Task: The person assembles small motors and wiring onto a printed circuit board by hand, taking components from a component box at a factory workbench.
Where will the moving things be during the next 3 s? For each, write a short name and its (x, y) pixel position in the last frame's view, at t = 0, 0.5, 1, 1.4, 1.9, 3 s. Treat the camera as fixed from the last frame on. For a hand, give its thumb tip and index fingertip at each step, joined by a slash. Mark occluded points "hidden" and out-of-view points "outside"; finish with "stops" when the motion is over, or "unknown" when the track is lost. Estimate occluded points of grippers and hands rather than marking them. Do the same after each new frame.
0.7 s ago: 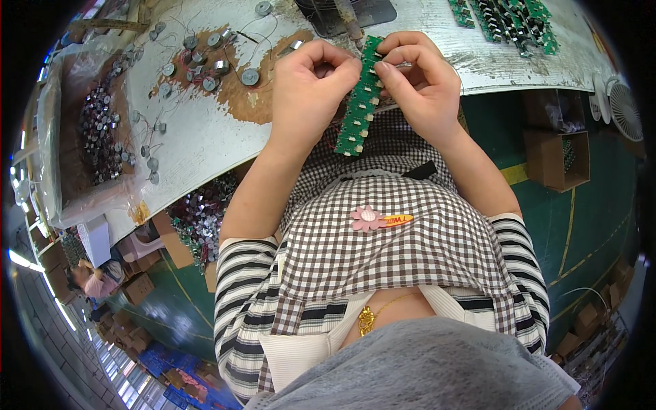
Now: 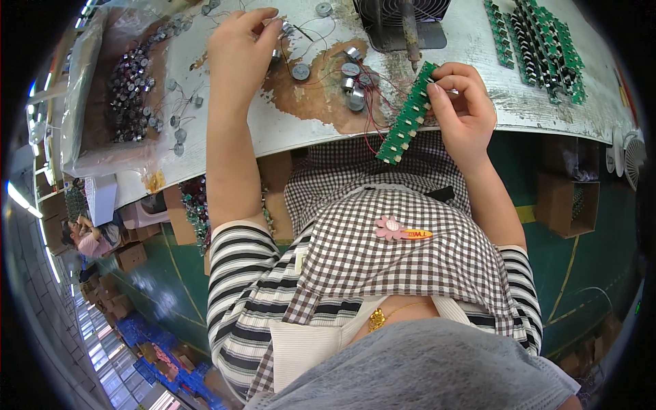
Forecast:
small round silver motor with wires: (324, 9) (333, 56) (344, 128) (379, 119) hidden hidden
left hand: (281, 15)/(278, 6) (321, 8)/(328, 3) (359, 86)/(363, 86) (397, 86)/(393, 86) (408, 84)/(404, 81) (406, 77)/(401, 77)
right hand: (435, 87)/(440, 85) (436, 85)/(441, 85) (442, 94)/(450, 94) (429, 98)/(436, 95) (433, 96)/(436, 94) (430, 87)/(432, 82)

